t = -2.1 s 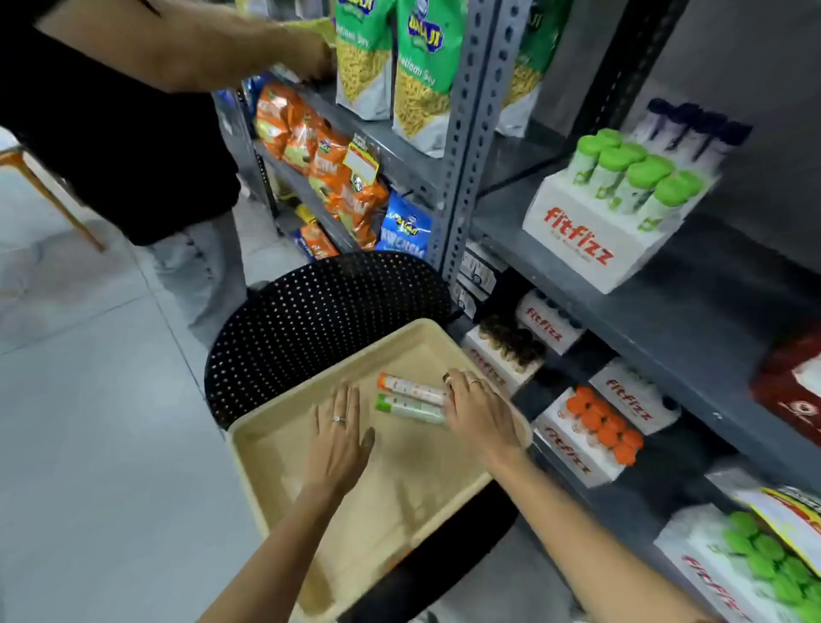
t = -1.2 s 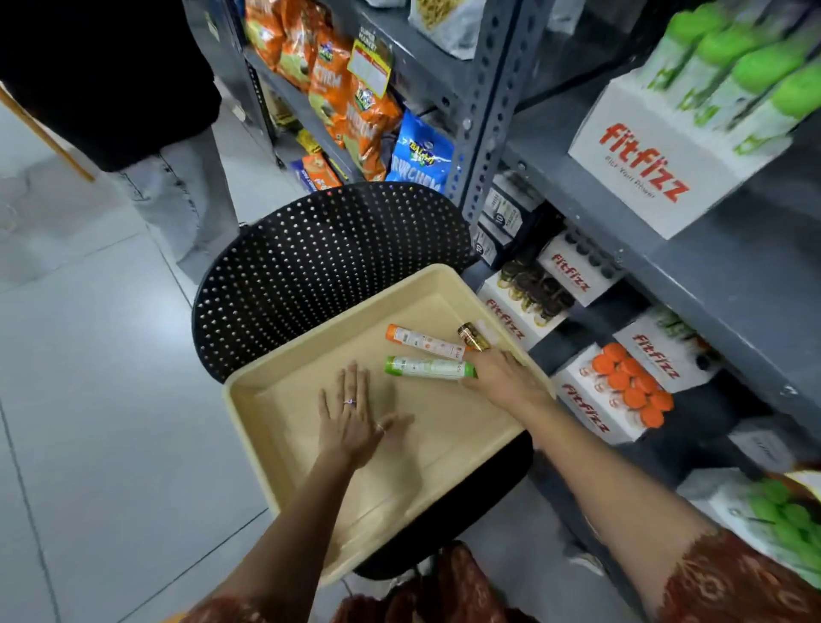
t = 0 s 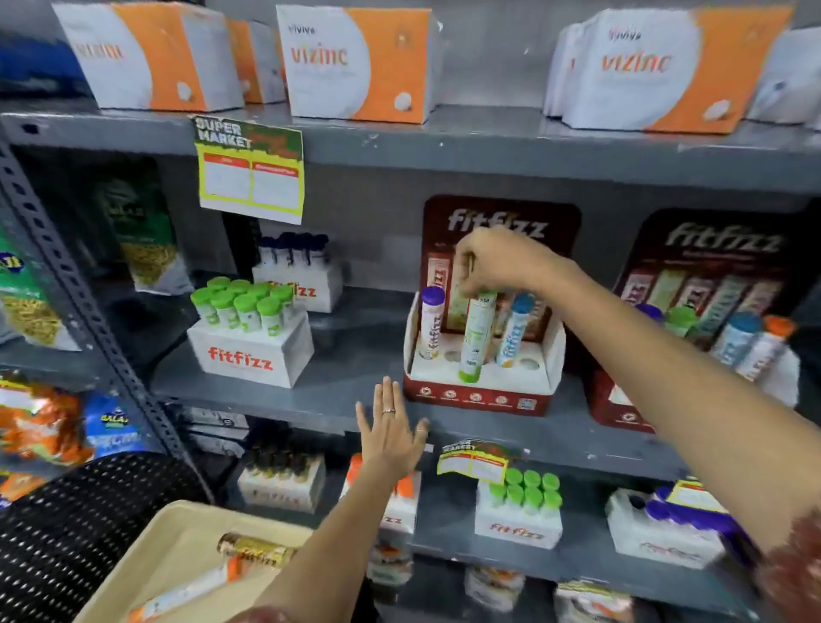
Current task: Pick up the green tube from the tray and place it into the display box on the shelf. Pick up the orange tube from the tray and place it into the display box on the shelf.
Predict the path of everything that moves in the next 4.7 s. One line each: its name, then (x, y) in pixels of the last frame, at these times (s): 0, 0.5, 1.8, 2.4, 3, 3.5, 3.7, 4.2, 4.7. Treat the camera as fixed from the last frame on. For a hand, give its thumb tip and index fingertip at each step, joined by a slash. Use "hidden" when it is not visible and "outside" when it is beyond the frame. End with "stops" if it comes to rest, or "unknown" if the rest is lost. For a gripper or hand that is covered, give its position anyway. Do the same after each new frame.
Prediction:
green-capped white tube: (477, 334) (509, 317) (458, 332) stops
orange-capped white tube: (186, 592) (186, 592) (186, 592) (186, 592) (186, 592) (191, 571) (216, 522) (352, 379) (480, 339)
left hand: (422, 413)/(393, 379) (425, 415)/(396, 385) (395, 421)/(365, 388) (200, 601)/(167, 595) outside outside (192, 593)/(174, 571) (327, 422)/(314, 391) (406, 410)/(383, 383)
right hand: (467, 294)/(466, 286) (509, 301)/(492, 277) (432, 308)/(413, 272) (261, 472)/(239, 471) (229, 566)/(221, 561) (220, 549)/(223, 540) (236, 495)/(243, 494) (372, 337)/(358, 345) (455, 305)/(473, 292)

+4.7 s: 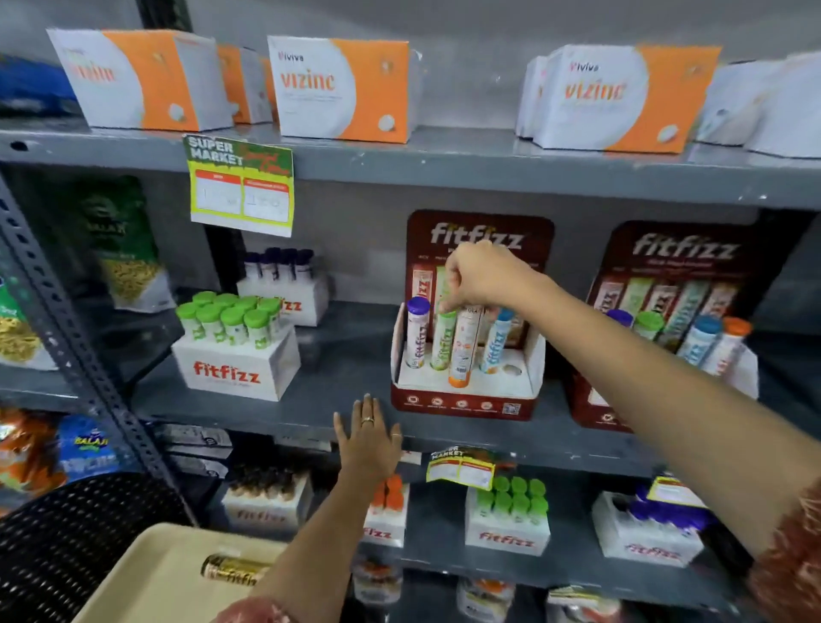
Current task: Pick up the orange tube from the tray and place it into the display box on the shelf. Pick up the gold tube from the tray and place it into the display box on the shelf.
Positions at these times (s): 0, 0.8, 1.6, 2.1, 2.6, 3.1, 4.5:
orange-capped white tube: (464, 344) (525, 337) stops
gold tube: (241, 572) (241, 572) (241, 572) (241, 572) (241, 572) (237, 570) (421, 391)
left hand: (394, 419)/(371, 393) (395, 419)/(373, 392) (398, 418)/(376, 393) (355, 433)/(339, 413) (229, 580)/(215, 571) outside (380, 466)/(369, 438)
right hand: (440, 312)/(457, 300) (530, 314)/(513, 257) (523, 321)/(507, 272) (452, 308)/(443, 291) (299, 468)/(285, 462) (259, 591)/(263, 574) (411, 362)/(431, 356)

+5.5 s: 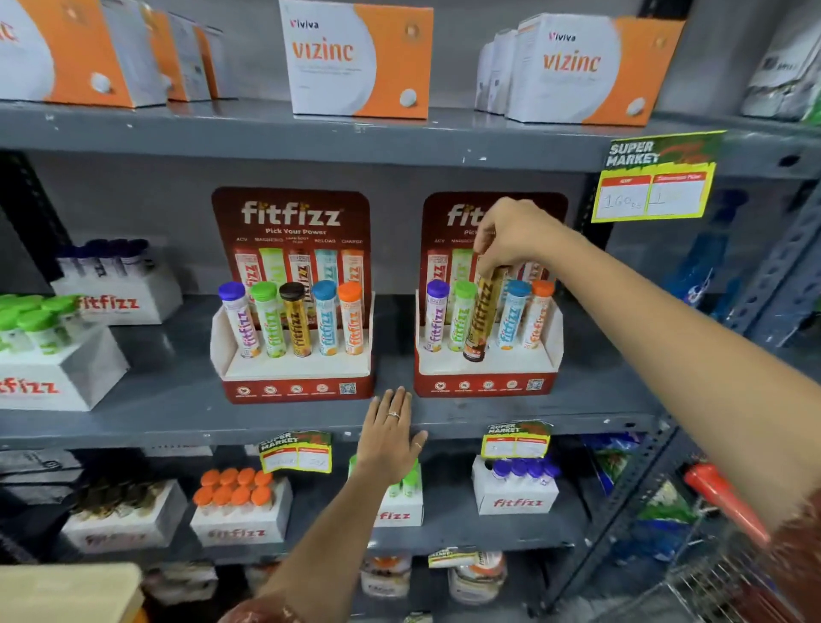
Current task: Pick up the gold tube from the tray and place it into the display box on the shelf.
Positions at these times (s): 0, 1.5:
right hand: (480, 278)/(477, 260) (484, 295)/(478, 266)

